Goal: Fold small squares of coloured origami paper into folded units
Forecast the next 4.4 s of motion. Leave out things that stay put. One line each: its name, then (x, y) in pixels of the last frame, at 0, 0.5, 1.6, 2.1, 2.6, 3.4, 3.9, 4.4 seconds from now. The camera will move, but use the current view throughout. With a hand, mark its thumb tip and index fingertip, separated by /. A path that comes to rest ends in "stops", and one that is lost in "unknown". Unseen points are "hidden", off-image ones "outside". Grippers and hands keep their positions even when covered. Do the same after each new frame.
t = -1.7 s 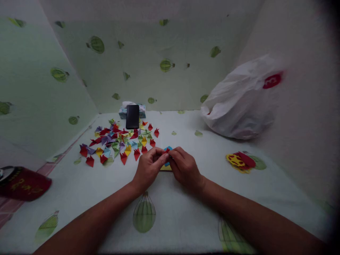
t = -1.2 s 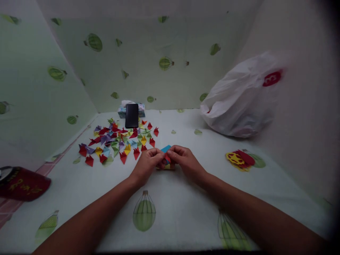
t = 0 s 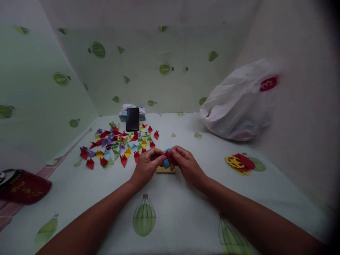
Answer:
red origami paper unit: (169, 157) (169, 157) (168, 164) (165, 154) (164, 162) (167, 157) (167, 161) (169, 160)
left hand: (167, 156)/(164, 157) (168, 157)/(166, 158) (171, 161)/(167, 167) (167, 155)/(163, 161) (165, 154)/(162, 162) (168, 158)/(164, 162) (169, 159)/(165, 164) (170, 159)/(167, 166)
right hand: (170, 151)/(171, 158) (168, 155)/(169, 157) (166, 155)/(171, 163) (165, 156)/(169, 163) (164, 162)/(167, 170) (166, 157)/(170, 164) (167, 156)/(170, 165) (169, 153)/(173, 164)

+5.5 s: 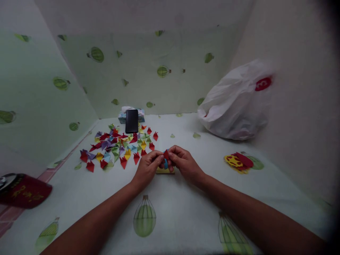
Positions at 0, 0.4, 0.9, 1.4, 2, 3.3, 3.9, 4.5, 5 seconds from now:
red origami paper unit: (166, 155) (166, 156) (164, 155) (162, 153) (163, 154) (163, 160) stops
left hand: (165, 156)/(166, 161) (164, 157)/(165, 160) (162, 155)/(161, 154) (161, 154)/(161, 154) (162, 152)/(163, 156) (165, 156)/(162, 157) stops
right hand: (168, 153)/(169, 158) (166, 156)/(169, 157) (163, 152)/(168, 153) (161, 152)/(164, 153) (163, 154)/(166, 152) (163, 156)/(165, 158) stops

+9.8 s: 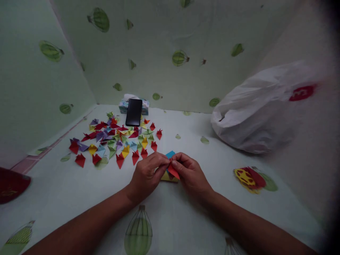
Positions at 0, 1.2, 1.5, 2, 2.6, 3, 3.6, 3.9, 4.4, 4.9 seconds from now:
red origami paper unit: (173, 169) (171, 169) (172, 170) (172, 169) (172, 169) (170, 169) (170, 163) (170, 162) (168, 162) (168, 164)
left hand: (168, 165)/(171, 166) (171, 162)/(168, 161) (170, 162)/(169, 164) (169, 163)/(168, 163) (170, 163)/(170, 165) (167, 161)/(168, 162) (166, 159)/(167, 161) (167, 159)/(167, 161) (167, 159)/(166, 161) (168, 160)/(168, 163)

